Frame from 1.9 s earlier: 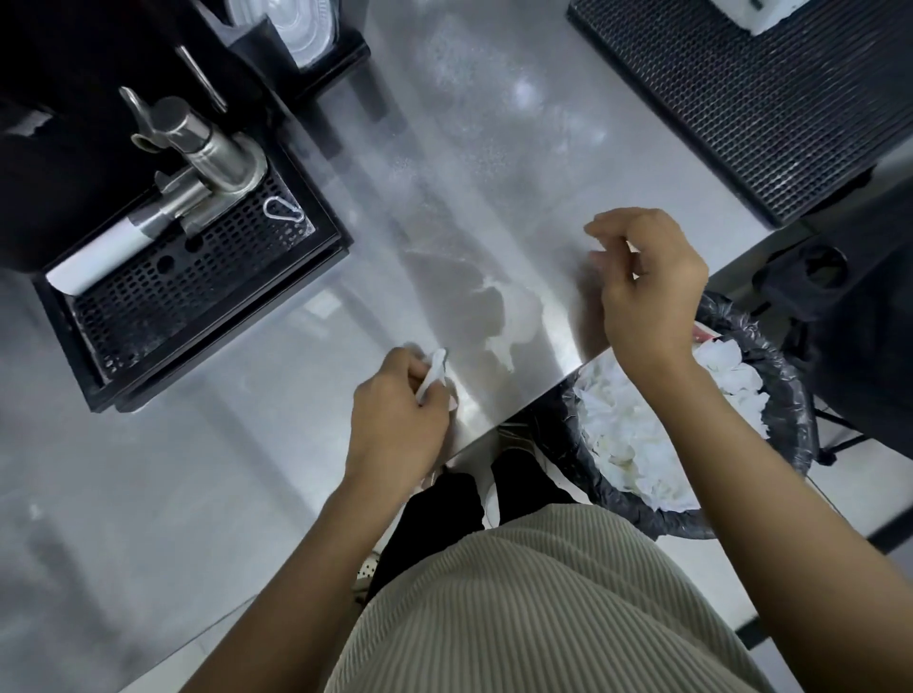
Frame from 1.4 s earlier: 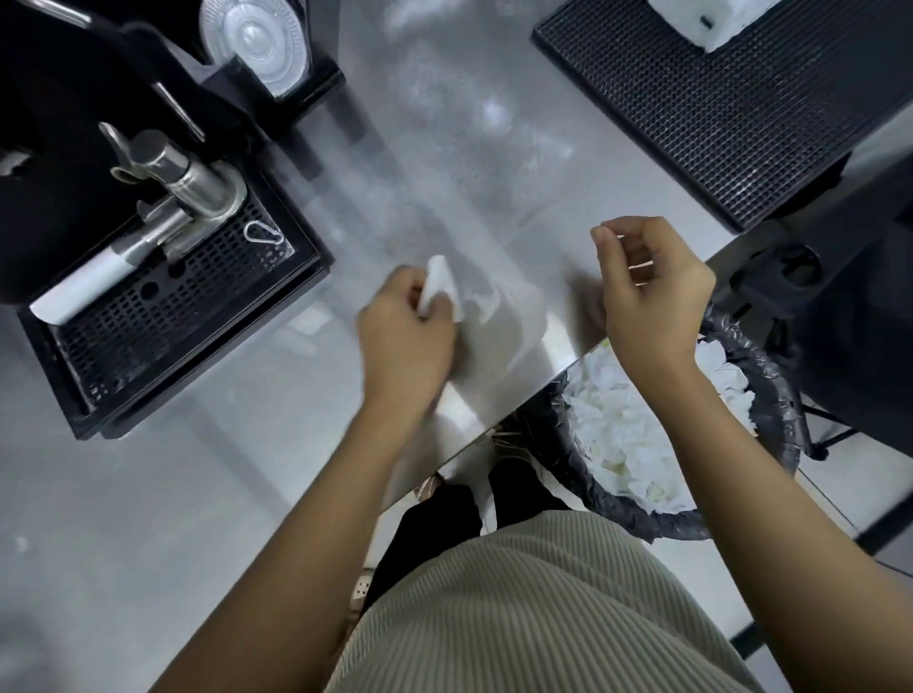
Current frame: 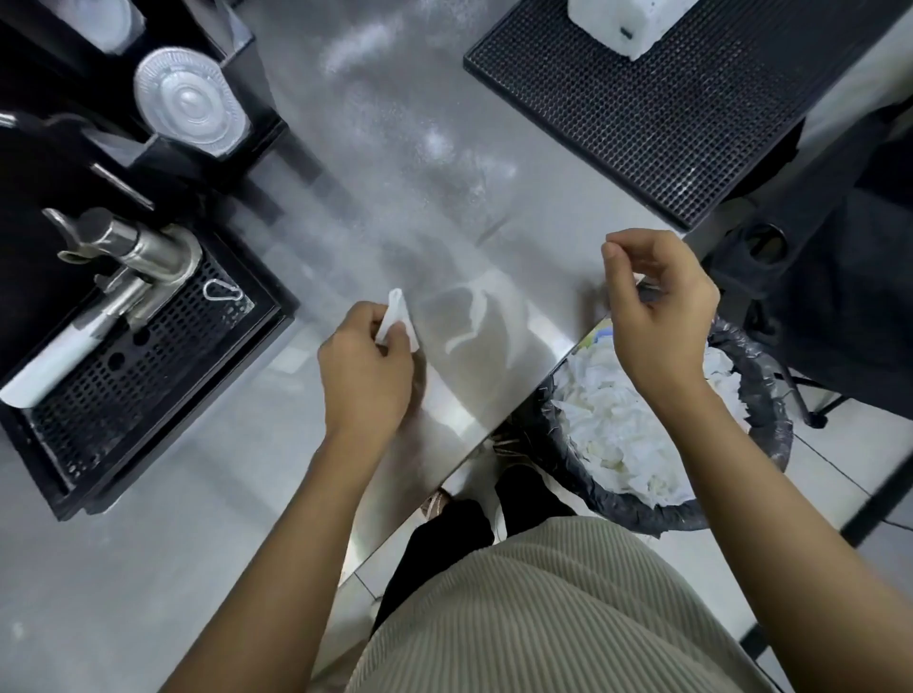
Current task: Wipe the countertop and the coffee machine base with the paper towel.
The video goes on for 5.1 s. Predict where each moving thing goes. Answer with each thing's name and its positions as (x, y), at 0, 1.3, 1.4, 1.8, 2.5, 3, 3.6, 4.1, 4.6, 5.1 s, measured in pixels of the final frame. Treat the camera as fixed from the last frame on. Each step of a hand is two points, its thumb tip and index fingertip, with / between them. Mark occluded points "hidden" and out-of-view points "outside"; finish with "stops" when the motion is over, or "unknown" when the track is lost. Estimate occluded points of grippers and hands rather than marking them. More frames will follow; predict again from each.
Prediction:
folded white paper towel: (398, 317) (492, 284) (523, 287) (603, 281) (593, 267) (657, 292) (489, 294) (332, 351) (230, 441) (212, 484)
left hand: (392, 324)/(399, 318) (484, 297)/(495, 297) (513, 298)/(522, 303) (594, 293)/(604, 298) (577, 276)/(584, 283) (644, 296)/(654, 294) (473, 325)/(482, 296) (336, 382)/(330, 349) (200, 471)/(238, 447) (212, 493)/(211, 472)
right hand: (620, 246)/(609, 245) (714, 279)/(702, 275) (713, 282)/(702, 276) (738, 292)/(728, 284) (704, 324)/(701, 273) (724, 334)/(722, 289) (510, 327)/(512, 287) (367, 377)/(351, 369) (245, 429)/(254, 407) (225, 455)/(224, 458)

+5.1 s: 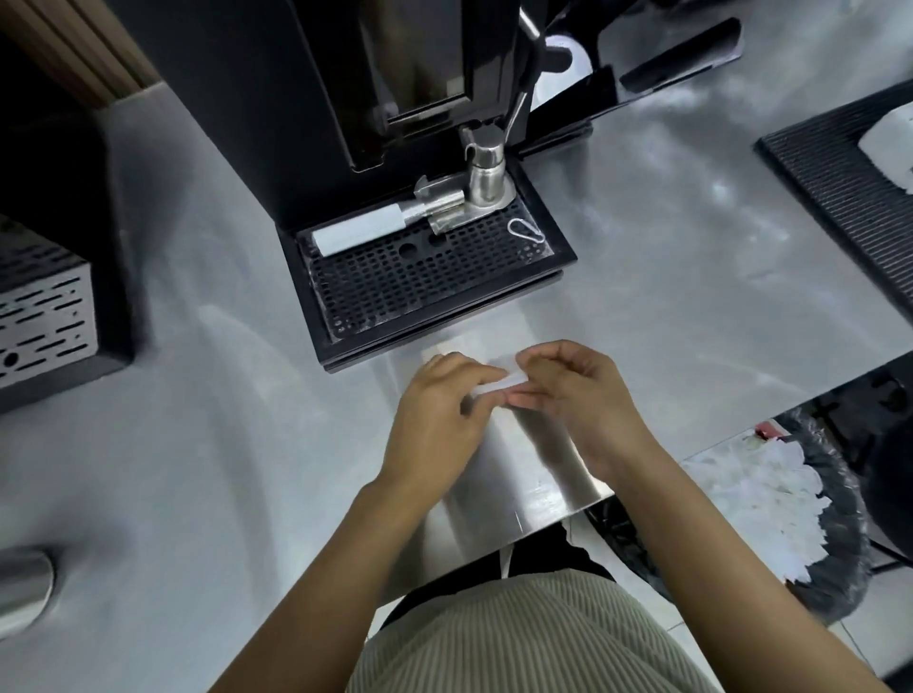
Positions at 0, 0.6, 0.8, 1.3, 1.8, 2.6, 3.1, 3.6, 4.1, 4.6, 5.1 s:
folded white paper towel: (499, 381) (413, 355) (470, 329) (464, 339) (543, 313) (545, 317) (594, 185) (653, 274) (617, 212) (587, 176) (643, 212)
left hand: (497, 390)/(507, 371) (397, 385)/(406, 374) (453, 361)/(463, 344) (460, 354)/(457, 341) (537, 318)/(544, 300) (540, 340)/(543, 311) (574, 185)/(582, 175) (636, 285)/(647, 297) (602, 221)/(612, 214) (581, 180)/(588, 170) (635, 216)/(646, 196)
right hand: (523, 362)/(519, 364) (551, 368)/(543, 367) (567, 361)/(560, 361) (667, 316)/(660, 317) (679, 313)/(676, 316) (752, 280)/(742, 297) (785, 267)/(774, 291) (777, 269)/(768, 276) (787, 258)/(773, 266) (810, 247)/(806, 244) (810, 238)/(814, 235)

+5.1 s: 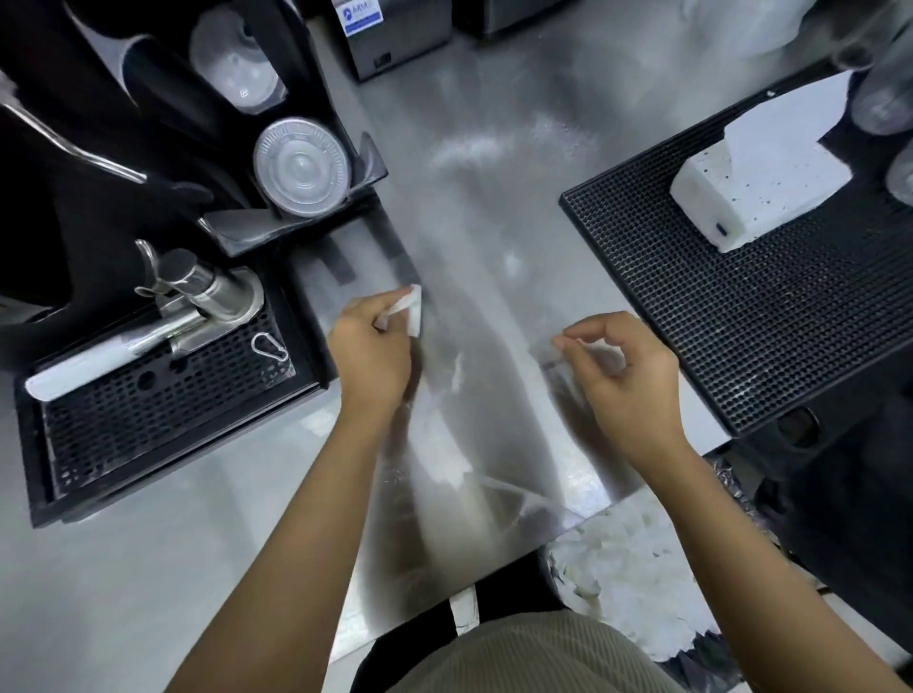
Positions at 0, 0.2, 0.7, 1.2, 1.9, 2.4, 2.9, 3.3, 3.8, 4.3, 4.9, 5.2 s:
folded white paper towel: (407, 309) (379, 259) (400, 288) (489, 347) (453, 302) (435, 233) (482, 257) (440, 133) (503, 231) (468, 175) (494, 149) (482, 149)
left hand: (396, 315)/(408, 290) (369, 266)/(379, 256) (389, 293)/(402, 267) (469, 358)/(493, 336) (429, 320)/(455, 294) (412, 246)/(433, 229) (458, 272)/(480, 264) (417, 150)/(440, 126) (478, 234)/(506, 219) (443, 189)/(471, 173) (467, 171)/(495, 144) (462, 155)/(482, 140)
right hand: (565, 340)/(566, 339) (620, 275)/(615, 272) (607, 260)/(608, 237) (610, 258)/(608, 235) (608, 257)/(607, 234) (608, 256)/(606, 235) (607, 260)/(607, 237) (578, 229)/(595, 203) (581, 221)/(599, 196) stops

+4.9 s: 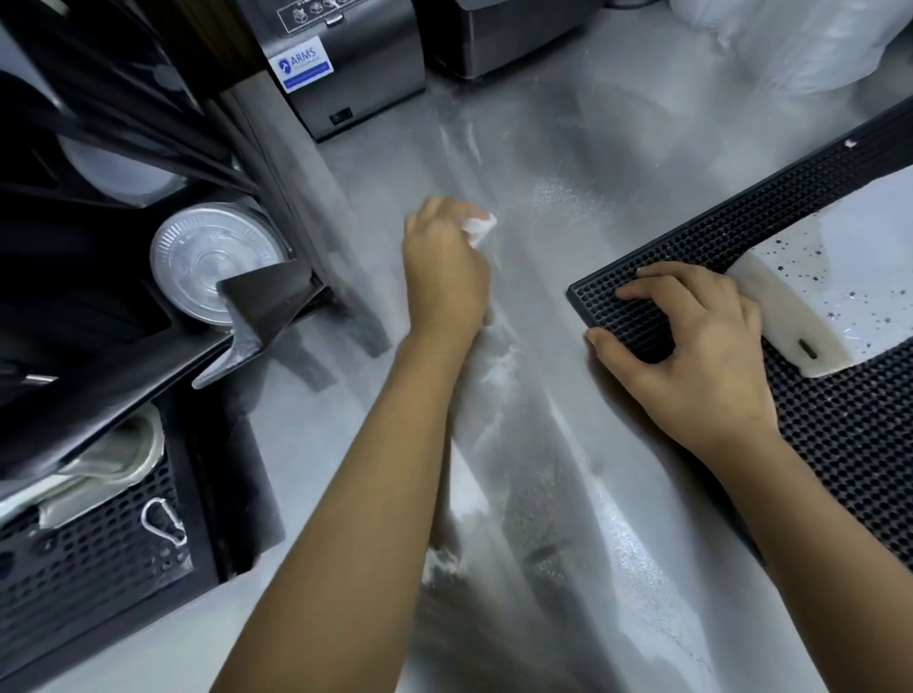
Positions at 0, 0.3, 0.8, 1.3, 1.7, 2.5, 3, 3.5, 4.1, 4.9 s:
folded white paper towel: (478, 227) (460, 230) (523, 300) (508, 173) (492, 201) (544, 154) (608, 247) (567, 235) (511, 273) (530, 265)
black rubber bar mat: (835, 364) (835, 364) (835, 364) (835, 364) (835, 364) (905, 372) (907, 370) (909, 369) (881, 364) (881, 364)
left hand: (443, 257)/(479, 221) (434, 239)/(460, 218) (480, 310)/(530, 299) (478, 188)/(507, 173) (485, 200)/(496, 192) (545, 153)/(557, 162) (564, 239)/(616, 244) (553, 231)/(580, 231) (500, 274)/(525, 260) (511, 268)/(537, 267)
right hand: (597, 329)/(620, 292) (596, 329)/(620, 291) (599, 331)/(622, 292) (599, 327)/(621, 292) (599, 328)/(619, 293) (707, 296)/(708, 257) (714, 295)/(715, 259) (711, 296)/(710, 259) (641, 291)/(676, 260) (646, 296)/(662, 263)

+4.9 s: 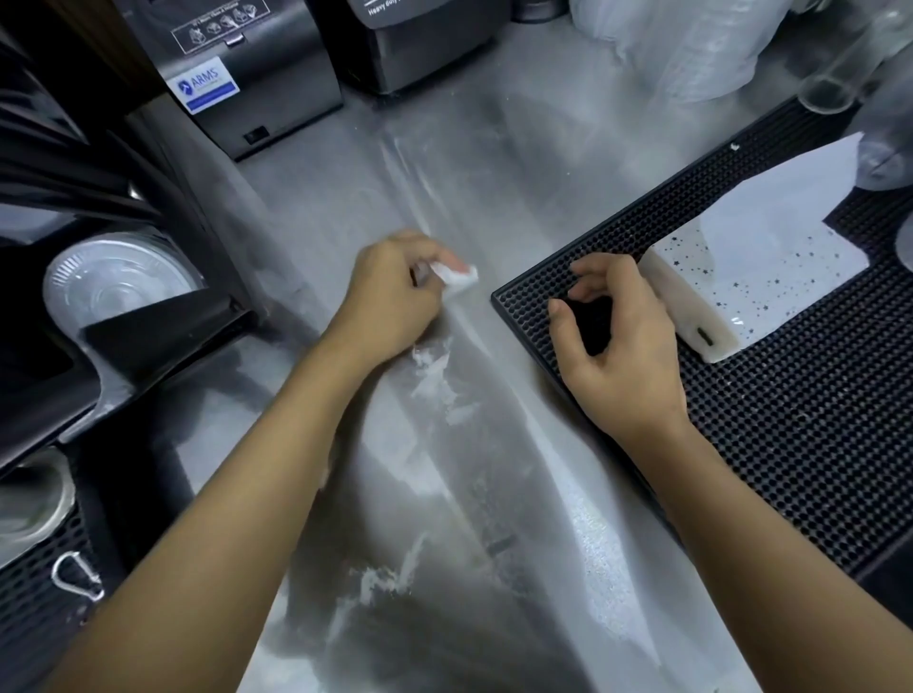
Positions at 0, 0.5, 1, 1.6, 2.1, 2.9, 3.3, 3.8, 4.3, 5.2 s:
folded white paper towel: (454, 276) (481, 151) (432, 324) (384, 252) (322, 216) (337, 253) (406, 433) (459, 364) (451, 318) (538, 479)
left hand: (436, 279)/(461, 277) (467, 162)/(496, 161) (405, 318)/(448, 316) (359, 262)/(392, 242) (330, 212)/(326, 208) (305, 264)/(311, 258) (373, 433)/(405, 411) (443, 368)/(454, 360) (423, 328)/(451, 307) (494, 464)/(549, 460)
right hand: (557, 301)/(570, 268) (559, 300)/(570, 272) (559, 302)/(566, 281) (559, 301)/(565, 284) (568, 297)/(567, 297) (569, 296)/(571, 302) (585, 378)/(584, 351) (632, 436)/(621, 407) (638, 431)/(624, 410) (587, 474)/(625, 409)

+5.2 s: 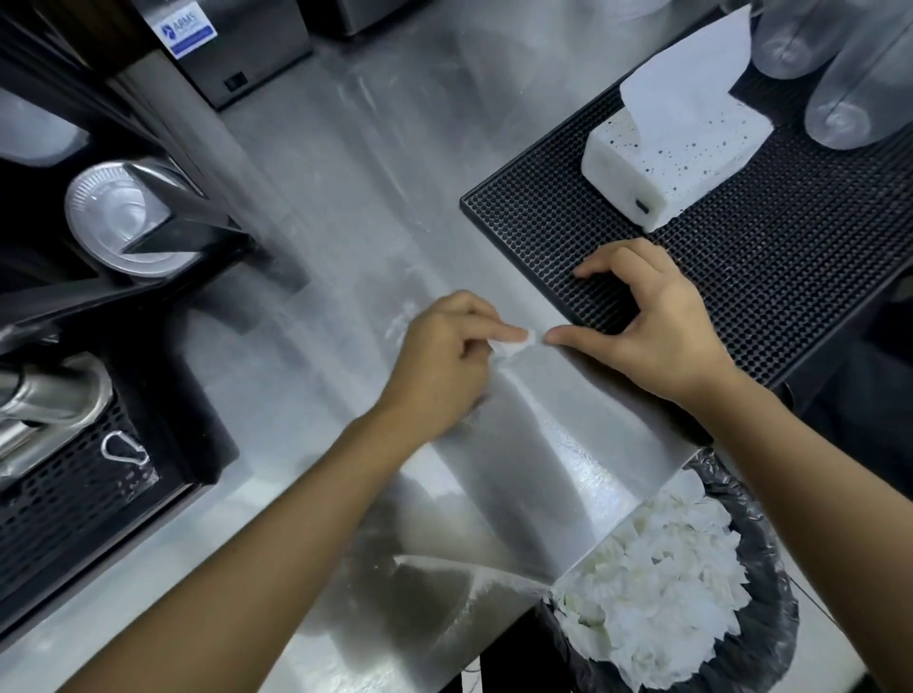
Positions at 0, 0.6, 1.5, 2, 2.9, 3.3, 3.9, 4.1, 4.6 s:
folded white paper towel: (509, 344) (516, 257) (643, 405) (628, 453) (461, 281) (358, 233) (356, 260) (440, 331) (410, 323)
black rubber bar mat: (720, 217) (721, 215) (746, 215) (747, 218) (712, 213) stops
left hand: (471, 337)/(517, 326) (489, 262)/(520, 244) (614, 383)/(659, 399) (602, 431)/(653, 450) (424, 292)/(462, 275) (339, 250)/(364, 225) (338, 278)/(358, 255) (407, 349)/(444, 321) (388, 342)/(408, 319)
right hand: (549, 328)/(578, 276) (605, 275)/(593, 260) (618, 271)/(605, 249) (621, 270)/(605, 249) (535, 264)/(519, 242) stops

